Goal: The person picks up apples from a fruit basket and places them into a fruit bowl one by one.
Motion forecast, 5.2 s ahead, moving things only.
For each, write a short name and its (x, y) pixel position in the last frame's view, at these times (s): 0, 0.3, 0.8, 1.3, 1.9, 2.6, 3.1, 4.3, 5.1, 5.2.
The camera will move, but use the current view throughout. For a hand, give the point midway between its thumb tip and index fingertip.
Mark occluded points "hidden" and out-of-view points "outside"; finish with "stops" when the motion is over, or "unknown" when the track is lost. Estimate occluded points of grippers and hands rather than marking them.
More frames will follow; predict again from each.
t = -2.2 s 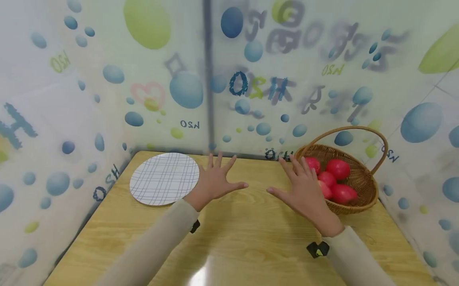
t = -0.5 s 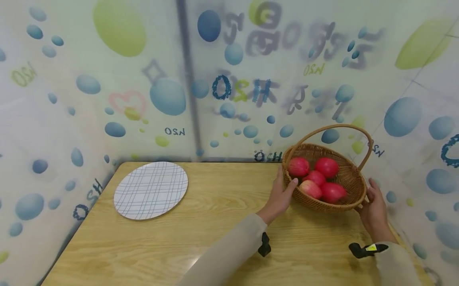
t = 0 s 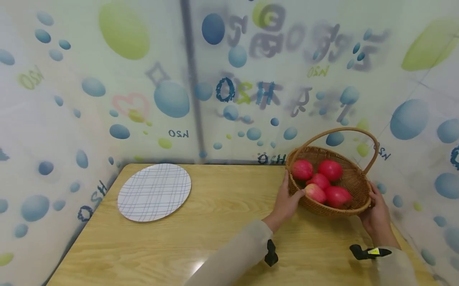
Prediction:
wicker basket with handle: (329, 180) (326, 180) (311, 180) (295, 181) (276, 180) (259, 178) (254, 177) stops
red and yellow apple: (315, 194) (311, 195) (295, 195) (279, 196) (260, 195) (244, 192) stops
red apple: (338, 196) (335, 197) (319, 198) (305, 199) (285, 198) (269, 195) (263, 194) stops
red apple: (330, 171) (328, 171) (315, 172) (302, 172) (285, 171) (271, 169) (266, 169) stops
left hand: (291, 177) (287, 179) (272, 180) (256, 180) (237, 180) (220, 179) (214, 177) (243, 180) (247, 184) (247, 186)
right hand: (366, 184) (364, 186) (348, 187) (330, 187) (309, 184) (292, 181) (286, 180) stops

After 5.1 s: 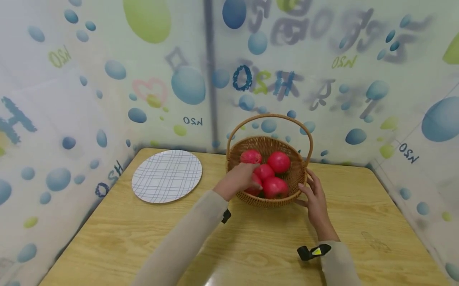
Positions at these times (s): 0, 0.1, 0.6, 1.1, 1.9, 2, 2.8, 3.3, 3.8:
red and yellow apple: (252, 184) (253, 184) (252, 184) (253, 184) (254, 184) (254, 182) (243, 167) (214, 163) (191, 158)
left hand: (258, 177) (258, 179) (254, 186) (254, 182) (255, 182) (257, 179) (244, 163) (212, 164) (189, 158)

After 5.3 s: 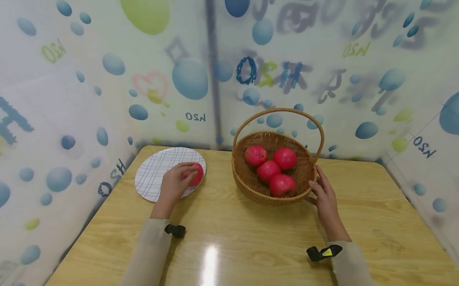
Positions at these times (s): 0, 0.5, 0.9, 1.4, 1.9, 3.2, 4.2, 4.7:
left hand: (193, 171) (188, 168) (189, 167) (190, 165) (192, 161) (281, 175) (289, 184) (288, 183)

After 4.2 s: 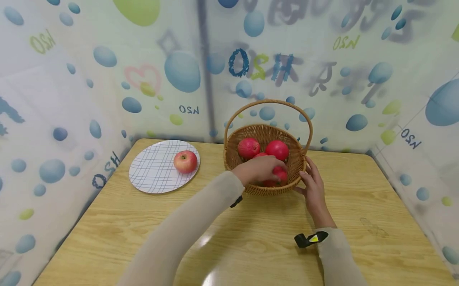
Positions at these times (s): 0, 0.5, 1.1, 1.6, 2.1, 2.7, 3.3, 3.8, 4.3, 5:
red apple: (275, 176) (275, 175) (278, 169) (270, 163) (258, 160) (234, 156) (213, 152) (193, 145) (175, 142) (159, 149)
left hand: (280, 176) (279, 175) (280, 164) (270, 157) (254, 152) (227, 147) (205, 146) (183, 140) (164, 137) (147, 144)

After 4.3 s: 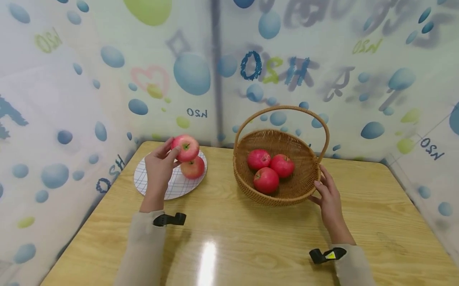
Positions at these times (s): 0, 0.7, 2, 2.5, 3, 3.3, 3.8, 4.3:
red apple: (185, 149) (167, 154) (170, 163) stops
left hand: (171, 141) (153, 148) (156, 157) (154, 157) (146, 151) (153, 144) (192, 147) (240, 158)

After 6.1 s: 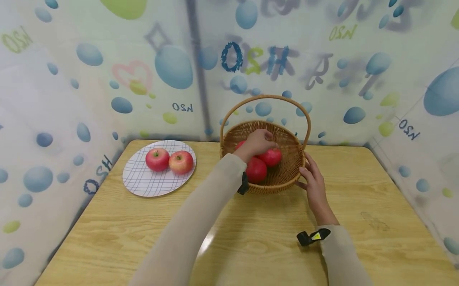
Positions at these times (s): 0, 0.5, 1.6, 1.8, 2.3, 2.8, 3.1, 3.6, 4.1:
red apple: (270, 156) (270, 156) (271, 155) (271, 155) (272, 153) (277, 150) (282, 146) (281, 140) (270, 141)
left hand: (271, 140) (271, 130) (273, 149) (274, 150) (274, 153) (280, 146) (284, 142) (284, 137) (271, 138)

